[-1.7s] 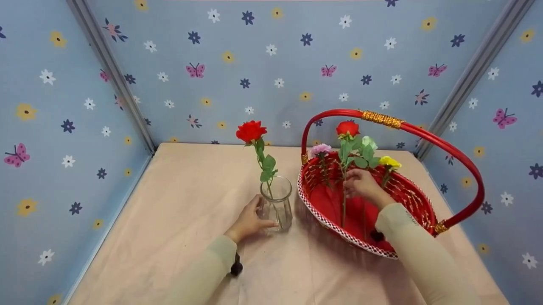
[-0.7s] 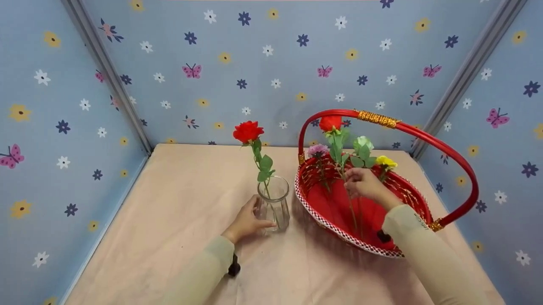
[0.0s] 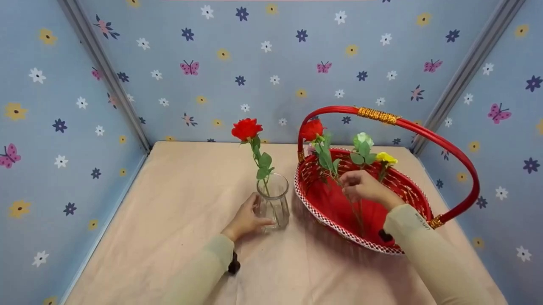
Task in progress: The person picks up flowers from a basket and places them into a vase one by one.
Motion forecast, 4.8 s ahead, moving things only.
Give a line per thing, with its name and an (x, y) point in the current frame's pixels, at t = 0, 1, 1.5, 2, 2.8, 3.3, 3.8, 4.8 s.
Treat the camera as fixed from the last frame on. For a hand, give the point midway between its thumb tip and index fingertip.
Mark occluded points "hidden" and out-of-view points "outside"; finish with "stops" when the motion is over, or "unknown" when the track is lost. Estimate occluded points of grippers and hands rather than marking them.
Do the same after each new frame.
red rose: (328, 164) (320, 166) (315, 163) (311, 152) (298, 142) (289, 137) (286, 126) (280, 126)
right hand: (337, 184) (328, 184) (322, 181) (316, 167) (297, 157) (287, 152) (280, 143) (274, 150)

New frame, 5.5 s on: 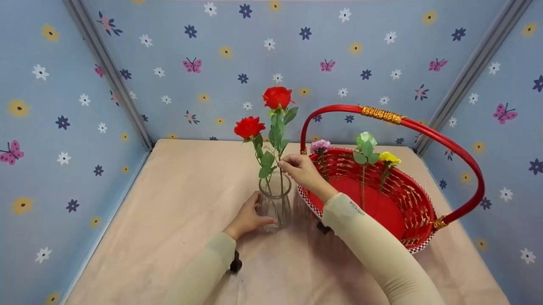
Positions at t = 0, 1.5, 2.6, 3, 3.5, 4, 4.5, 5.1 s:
red rose: (278, 141) (277, 158) stops
right hand: (274, 162) (288, 166) (313, 166) (321, 167) (330, 167) (332, 173) (331, 177) (329, 186)

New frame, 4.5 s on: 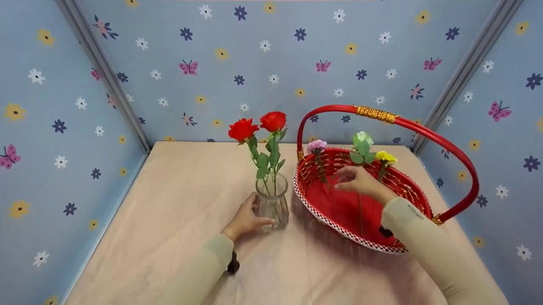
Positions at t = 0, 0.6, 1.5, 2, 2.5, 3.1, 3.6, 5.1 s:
pink carnation: (322, 170) (322, 170) (322, 170) (322, 170) (332, 166) (338, 163) (335, 161) (326, 160)
right hand: (328, 177) (326, 186) (325, 194) (327, 193) (333, 186) (338, 182) (337, 182) (328, 181)

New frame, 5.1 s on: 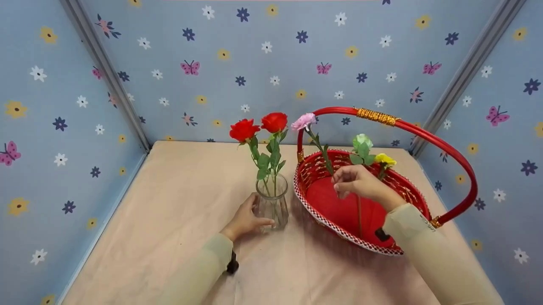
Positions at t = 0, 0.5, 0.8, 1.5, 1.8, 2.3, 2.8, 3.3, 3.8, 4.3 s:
pink carnation: (327, 161) (316, 155) (309, 151) (299, 139) (299, 137) (297, 145) (293, 151) (291, 159) (286, 168) (286, 169)
right hand: (328, 182) (313, 175) (305, 172) (288, 158) (283, 155) (282, 161) (280, 168) (279, 178) (279, 181) (290, 180)

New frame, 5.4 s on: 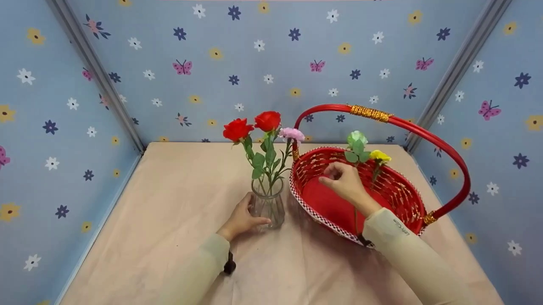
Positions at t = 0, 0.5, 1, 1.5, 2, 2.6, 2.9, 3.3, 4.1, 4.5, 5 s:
pale green rose: (356, 166) (356, 166) (356, 166) (356, 166) (356, 166) (356, 166) (355, 167) (354, 167) (351, 163) (349, 160) (350, 155)
right hand: (316, 174) (328, 170) (334, 171) (341, 172) (346, 173) (350, 176) (351, 179) (347, 180) (345, 177) (344, 174) (344, 168)

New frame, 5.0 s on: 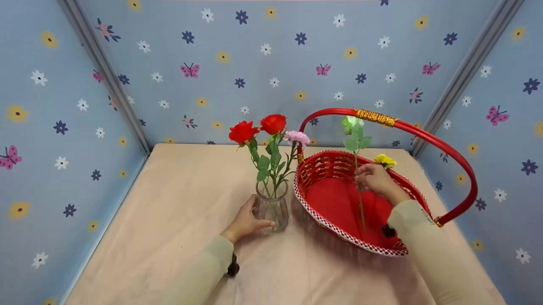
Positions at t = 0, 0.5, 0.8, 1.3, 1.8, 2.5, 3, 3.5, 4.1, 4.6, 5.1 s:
pale green rose: (356, 159) (353, 154) (351, 151) (352, 150) (347, 152) (331, 165) (322, 174) (314, 178) (310, 165) (304, 151) (305, 134)
right hand: (349, 172) (346, 167) (344, 165) (342, 163) (336, 164) (319, 179) (311, 191) (305, 197) (300, 184) (294, 168) (291, 148)

